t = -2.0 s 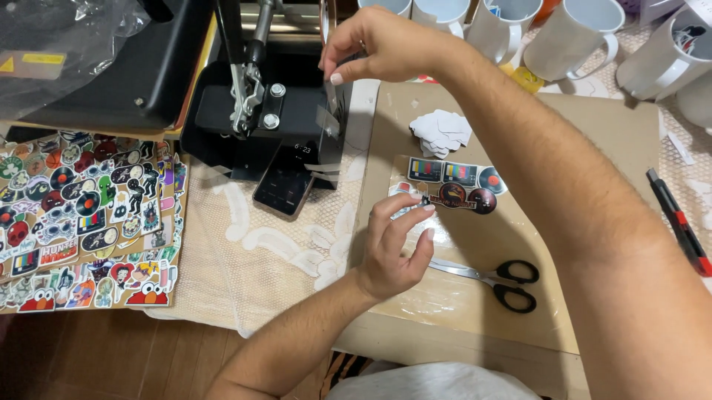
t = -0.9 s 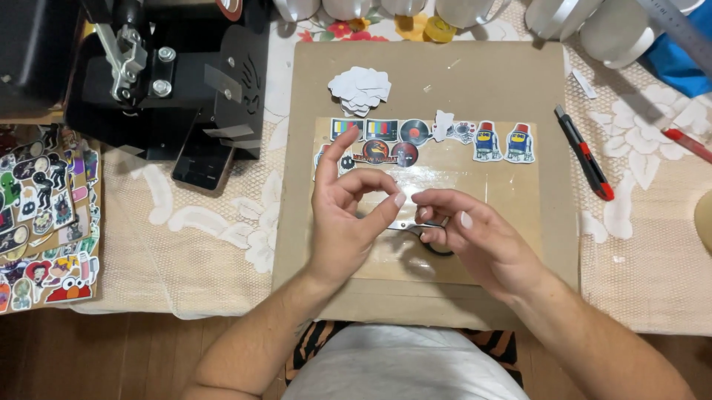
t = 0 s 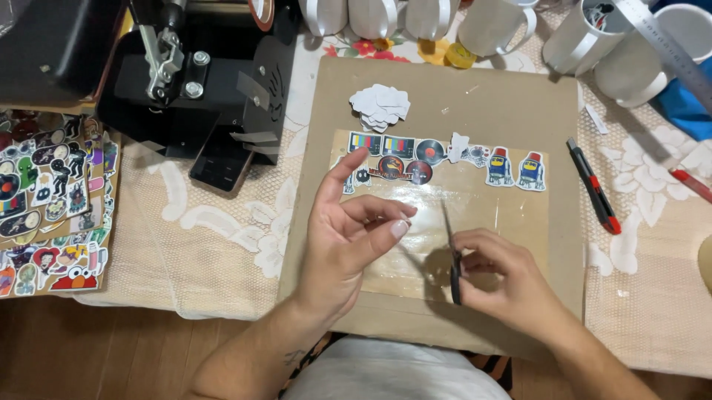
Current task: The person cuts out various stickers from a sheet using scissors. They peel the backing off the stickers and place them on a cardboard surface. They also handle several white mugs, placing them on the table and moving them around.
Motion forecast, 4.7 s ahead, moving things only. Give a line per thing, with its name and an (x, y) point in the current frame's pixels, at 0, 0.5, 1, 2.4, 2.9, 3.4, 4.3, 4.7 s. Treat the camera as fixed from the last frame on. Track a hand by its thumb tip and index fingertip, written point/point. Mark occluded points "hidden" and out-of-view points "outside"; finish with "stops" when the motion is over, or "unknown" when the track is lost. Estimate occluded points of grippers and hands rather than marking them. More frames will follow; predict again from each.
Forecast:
black-handled scissors: (453, 253) (453, 283) (454, 280) (452, 282) (454, 277) (439, 224) (384, 175) (405, 191)
strip of clear tape: (408, 221) (425, 223) (428, 221) (425, 229) (427, 220) (259, 147) (252, 114) (252, 111)
left hand: (404, 228)/(365, 152) (410, 223)/(376, 152) (416, 228)/(385, 146) (418, 228)/(391, 150) (418, 222)/(391, 149) (260, 148)/(171, 65) (244, 118)/(151, 26) (244, 116)/(150, 22)
right hand: (452, 281)/(446, 254) (431, 325)/(437, 273) (436, 325)/(444, 267) (434, 323)/(432, 275) (435, 314)/(437, 266) (409, 249)/(416, 229) (355, 209)/(358, 182) (384, 227)/(383, 199)

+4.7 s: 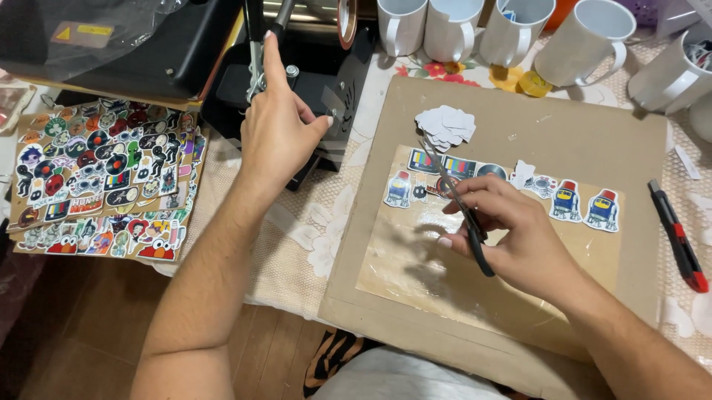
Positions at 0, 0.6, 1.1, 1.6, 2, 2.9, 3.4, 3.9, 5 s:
black-handled scissors: (464, 211) (494, 240) (499, 273) (458, 284) stops
stack of colorful cut-out stickers: (445, 126) (445, 126) (445, 126) (445, 126) (445, 126) (445, 126) (451, 112) (462, 114) (465, 111)
strip of clear tape: (332, 119) (322, 120) (315, 121) stops
left hand: (325, 123)/(265, 36) (365, 166)/(355, 122) (449, 237)/(455, 223) (437, 248)/(448, 237) (440, 266)/(456, 252) (424, 197)/(404, 146) (416, 187)/(398, 138) (443, 144)/(467, 73) (439, 123)/(481, 75)
right hand: (444, 243)/(446, 215) (476, 272)/(482, 241) (485, 310)/(492, 270) (486, 295)/(471, 278) (476, 271)/(465, 257) (455, 138)/(461, 93) (459, 138)/(460, 84) (468, 135)/(473, 79) (461, 126)/(463, 81)

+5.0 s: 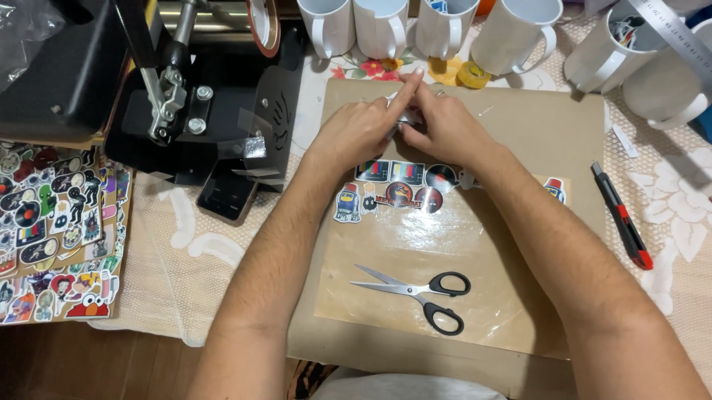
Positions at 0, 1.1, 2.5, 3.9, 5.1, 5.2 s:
stack of colorful cut-out stickers: (406, 114) (447, 91) (461, 107) stops
black-and-white text stickers: hidden (400, 114) (448, 208) (459, 264) (432, 122) (426, 121)
left hand: (383, 128)/(417, 75) (406, 138)/(384, 62) (439, 215)/(433, 180) (434, 274)/(440, 266) (427, 131)/(426, 116) (423, 127)/(421, 112)
right hand: (405, 130)/(401, 82) (443, 107)/(473, 50) (486, 225)/(513, 198) (502, 250)/(506, 242) (487, 239)/(526, 194) (489, 239)/(517, 198)

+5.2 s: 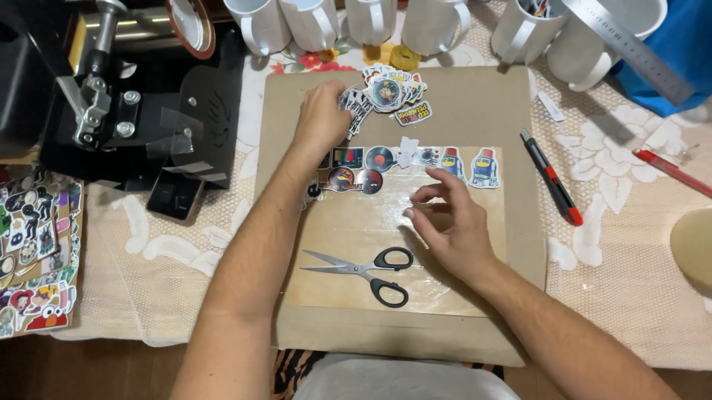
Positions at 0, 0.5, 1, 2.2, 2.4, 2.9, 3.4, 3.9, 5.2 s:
small yellow tape roll: (405, 59) (405, 59) (405, 59) (405, 59) (405, 59) (405, 59) (405, 59) (405, 59) (399, 198)
left hand: (352, 114)/(349, 100) (317, 191)/(321, 178) (232, 228)/(234, 224) (214, 198)/(216, 189) (218, 198)/(218, 191) (219, 196)/(216, 197) (216, 195)/(214, 198) (209, 203)/(213, 197) (346, 209)/(339, 169)
right hand: (409, 212)/(428, 170) (409, 206)/(398, 195) (272, 207)/(257, 189) (225, 206)/(225, 186) (227, 204)/(224, 186) (226, 200)/(220, 188) (238, 192)/(229, 176) (329, 135)/(320, 124) (397, 207)/(382, 191)

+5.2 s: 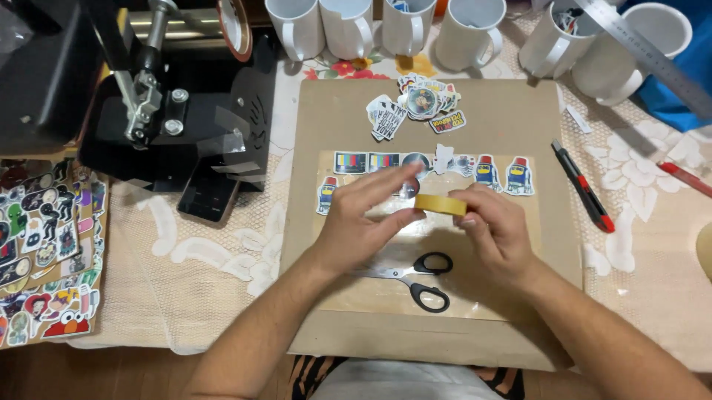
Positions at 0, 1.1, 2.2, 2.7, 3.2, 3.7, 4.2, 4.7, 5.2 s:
small yellow tape roll: (441, 204) (423, 238) (422, 221) (422, 223) (427, 227) (427, 227) (426, 230) (428, 229) (442, 225)
left hand: (418, 211)/(418, 171) (424, 242)/(430, 210) (415, 217)/(423, 206) (424, 228)/(432, 210) (424, 228)/(431, 215) (425, 229)/(432, 218) (424, 230)/(434, 220) (428, 242)/(431, 224) (425, 233)/(419, 206)
right hand: (466, 212)/(444, 195) (424, 244)/(433, 243) (424, 237)/(431, 233) (426, 233)/(434, 234) (427, 239)/(436, 238) (431, 243)/(440, 244) (430, 247)/(436, 248) (443, 231)/(443, 234) (438, 231)/(449, 228)

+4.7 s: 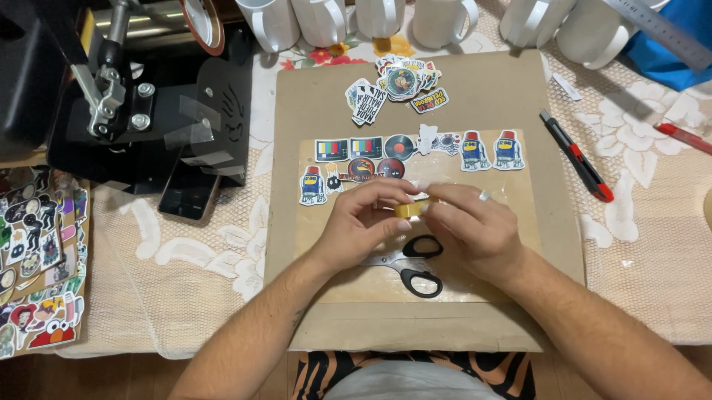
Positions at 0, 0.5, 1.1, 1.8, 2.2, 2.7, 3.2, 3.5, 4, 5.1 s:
small yellow tape roll: (412, 209) (427, 205) (425, 213) (427, 218) (426, 221) (427, 223) (422, 224) stops
left hand: (410, 221)/(412, 203) (406, 212)/(400, 186) (405, 209)/(414, 195) (409, 215)/(417, 202) (411, 219)/(421, 205) (409, 218)/(419, 205) (403, 211)/(414, 199) stops
right hand: (424, 209)/(424, 210) (422, 210)/(432, 206) (420, 218)/(435, 217) (426, 224)/(441, 224) (429, 228)/(441, 233) (429, 235)/(446, 237) (422, 236)/(433, 238) (420, 236)/(431, 238) (415, 242)/(431, 241) (412, 244)/(428, 237)

